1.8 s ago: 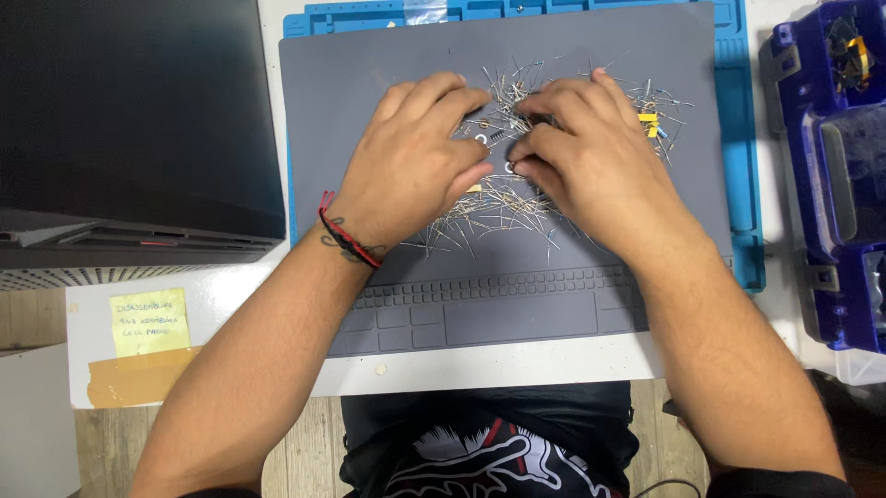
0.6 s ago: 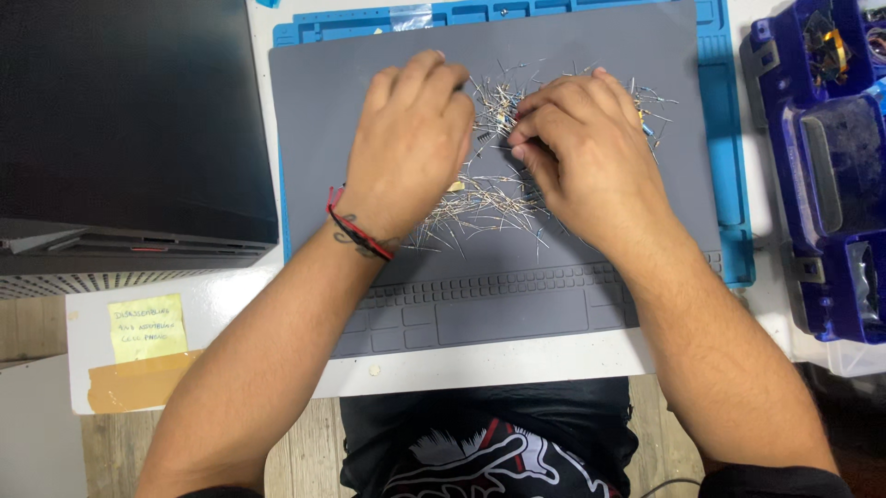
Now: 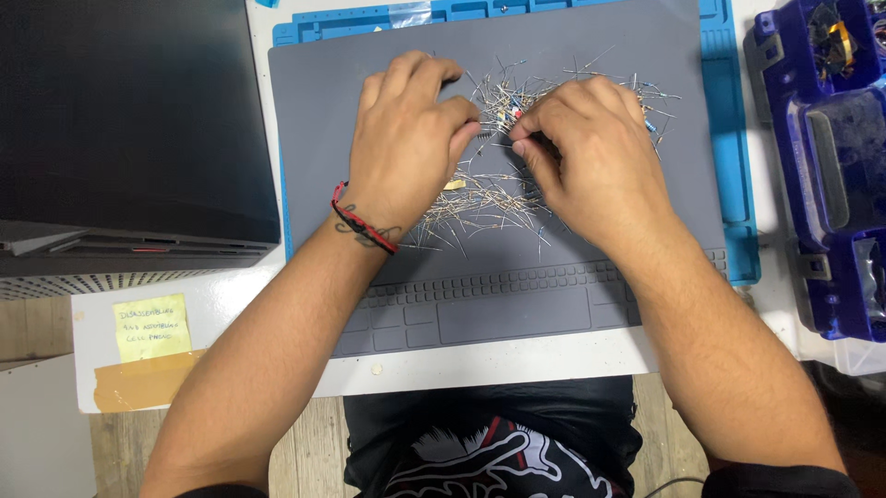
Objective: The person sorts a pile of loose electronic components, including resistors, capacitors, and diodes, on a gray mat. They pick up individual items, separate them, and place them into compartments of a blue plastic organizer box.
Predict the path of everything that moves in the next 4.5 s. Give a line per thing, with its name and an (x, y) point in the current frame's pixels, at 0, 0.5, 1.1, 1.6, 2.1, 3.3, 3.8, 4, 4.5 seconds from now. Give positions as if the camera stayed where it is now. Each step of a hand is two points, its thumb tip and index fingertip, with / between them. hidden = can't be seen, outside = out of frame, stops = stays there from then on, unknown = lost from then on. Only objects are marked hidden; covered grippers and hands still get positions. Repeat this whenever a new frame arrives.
left hand: (472, 126)/(467, 121) (463, 118)/(463, 123) (493, 144)/(499, 138) (491, 157)/(477, 136) (475, 125)/(473, 129) (428, 87)/(433, 92) (340, 34)/(335, 15) (352, 43)/(347, 23) (452, 123)/(462, 111)
right hand: (520, 141)/(519, 141) (517, 141)/(517, 138) (504, 130)/(510, 134) (500, 148)/(499, 140) (522, 144)/(520, 144) unknown

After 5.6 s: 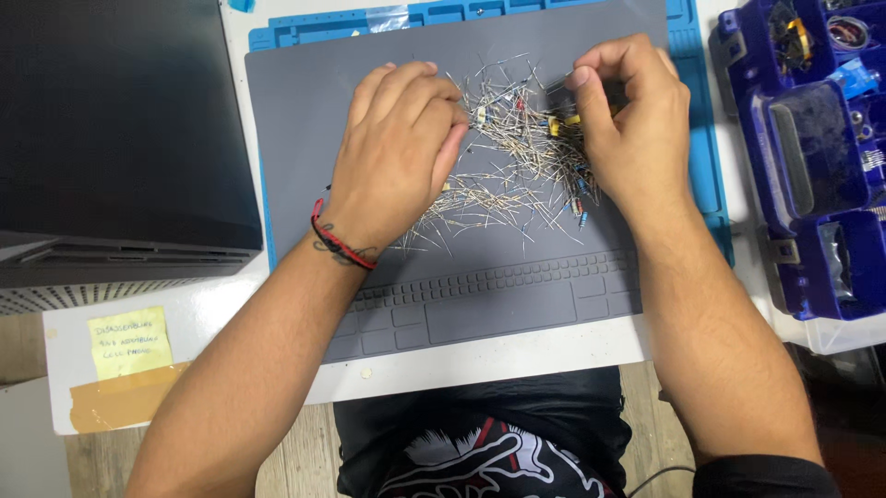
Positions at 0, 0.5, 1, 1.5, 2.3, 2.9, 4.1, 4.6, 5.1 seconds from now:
pile of loose resistors: (515, 152) (506, 152) (514, 151) (511, 156) (512, 156) (511, 150) (517, 155) (516, 157) (491, 144)
left hand: (462, 123)/(459, 121) (452, 119)/(453, 123) (492, 175)/(492, 168) (464, 149)/(462, 154) (482, 179)/(481, 177) (493, 180)/(501, 191) (479, 149)/(480, 154) (477, 147)/(479, 152) (513, 212)/(520, 213)
right hand: (585, 72)/(583, 76) (549, 117)/(532, 99) (549, 146)/(546, 115) (594, 120)/(577, 95) (603, 130)/(578, 70) (629, 129)/(595, 64) (591, 109)/(586, 110) (590, 137)/(579, 109) (598, 106)/(593, 99)

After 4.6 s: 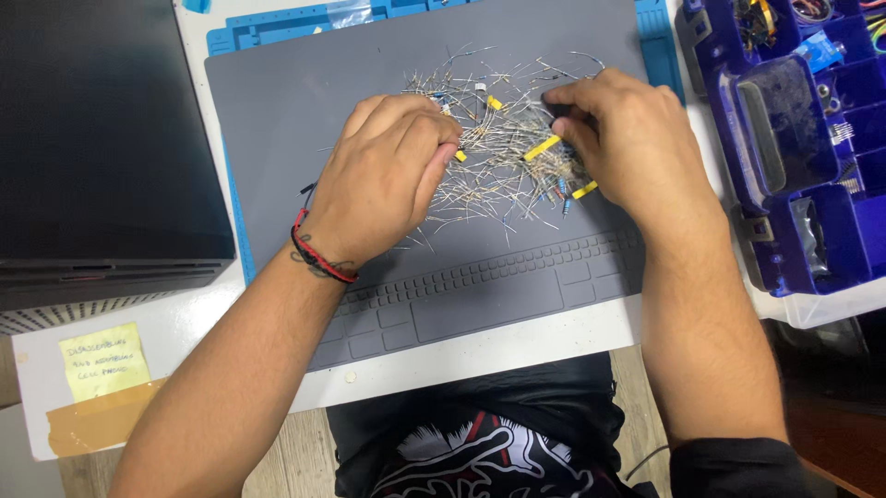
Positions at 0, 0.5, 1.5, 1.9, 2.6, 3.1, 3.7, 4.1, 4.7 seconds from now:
pile of loose resistors: (491, 149) (468, 136) (477, 129) (471, 117) stops
short black wire: (309, 192) (309, 192) (309, 192) (318, 195) (331, 198) (318, 176) (396, 100) (470, 106) (482, 143)
left hand: (445, 142)/(448, 147) (488, 206)/(495, 206) (472, 190)/(487, 181) (376, 91)/(378, 102) (325, 197)/(293, 186) (306, 190)/(280, 183) (372, 131)/(366, 135) (442, 143)/(443, 158) (468, 173)/(465, 155)
right hand: (562, 125)/(550, 98) (566, 93)/(561, 86) (522, 178)/(516, 137) (510, 127)/(509, 102) (503, 125)/(507, 134) (531, 109)/(535, 110) outside outside (493, 155)/(494, 115)

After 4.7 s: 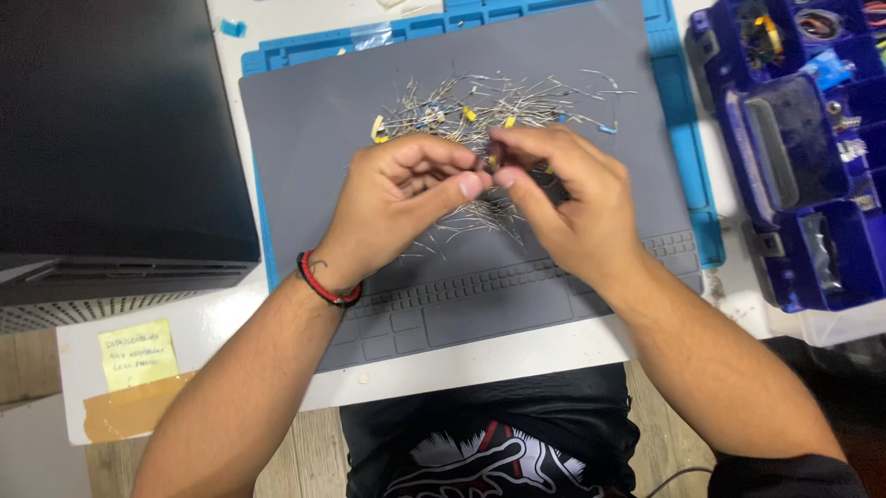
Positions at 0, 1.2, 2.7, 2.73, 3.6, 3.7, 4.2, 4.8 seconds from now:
short black wire: (487, 158) (480, 168) (499, 183) (499, 183) (866, 4) outside (816, 20) hidden
left hand: (477, 186)/(475, 169) (479, 193)/(498, 172) (494, 198)/(490, 183) (493, 197)/(489, 185) (502, 221)/(488, 198) (502, 223)/(489, 203) (498, 223)/(485, 202) (486, 208)/(461, 207)
right hand: (501, 169)/(501, 131) (492, 187)/(491, 182) (510, 178)/(510, 175) (510, 179)/(509, 175) (883, 23)/outside outside/(884, 3) (845, 7)/outside (861, 45)/(807, 27)

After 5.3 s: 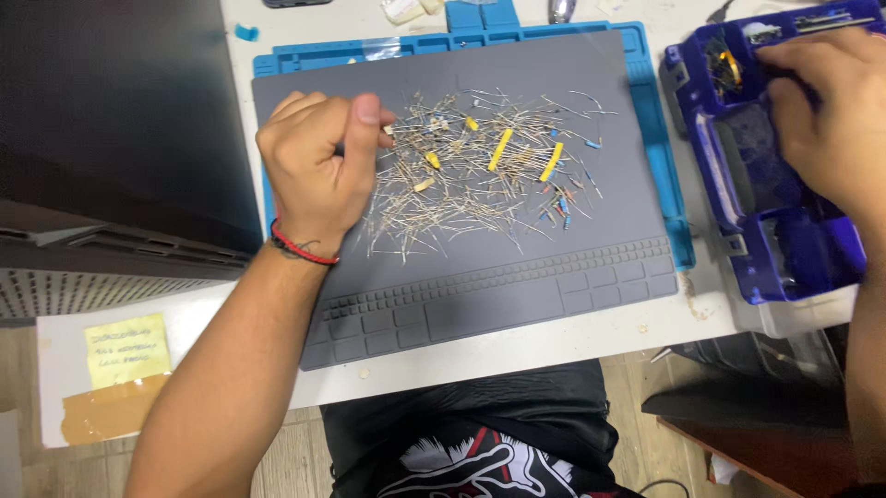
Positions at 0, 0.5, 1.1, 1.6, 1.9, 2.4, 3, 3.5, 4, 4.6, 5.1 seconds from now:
resistors with curled cream and yellow tape: (388, 131) (388, 131) (408, 143) (426, 153) (437, 139) (446, 136) (490, 153) (500, 157) (509, 166) (514, 183) (514, 173)
left hand: (368, 101)/(387, 147) (365, 87)/(378, 102) (430, 184)/(411, 186) (423, 142)/(421, 143) (433, 143)/(429, 145) (442, 145)/(437, 113) (483, 189)/(487, 156) (482, 189)/(478, 166) (484, 187)/(490, 184) (475, 179)/(470, 180) (477, 188)/(476, 188)
right hand: (780, 79)/(766, 53) (489, 210)/(484, 171) (549, 132)/(539, 106) (560, 126)/(549, 102) (524, 149)/(518, 128) (487, 184)/(489, 148) (489, 173)/(502, 161) (488, 176)/(499, 138) (494, 169)/(510, 134) (488, 175)/(487, 169) (494, 165)/(496, 169)

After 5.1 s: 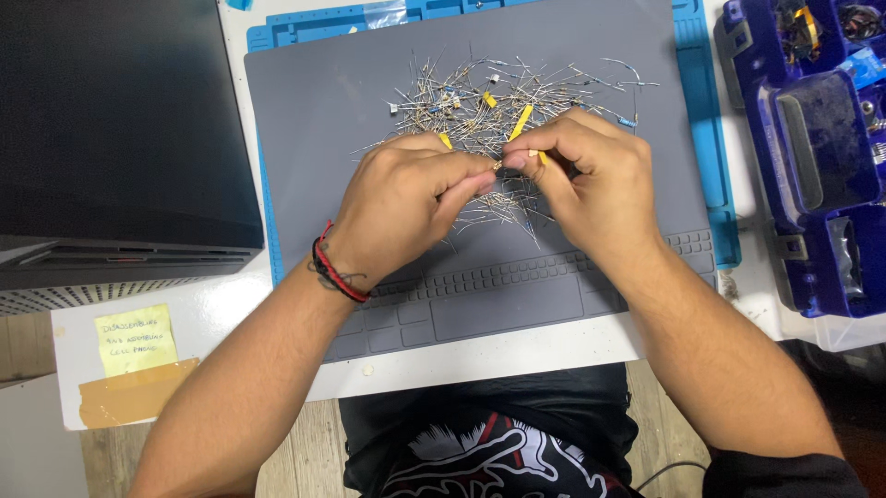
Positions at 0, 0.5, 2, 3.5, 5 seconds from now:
resistors with curled cream and yellow tape: (532, 159) (507, 148) (498, 161) hidden hidden
left hand: (487, 177)/(487, 177) (474, 154)/(473, 153) (489, 174)/(466, 178) (488, 169)/(487, 169) (462, 146)/(469, 130)
right hand: (508, 151)/(510, 155) (512, 162)/(505, 131) (521, 144)/(521, 156) (500, 157)/(497, 162) outside/(885, 184)

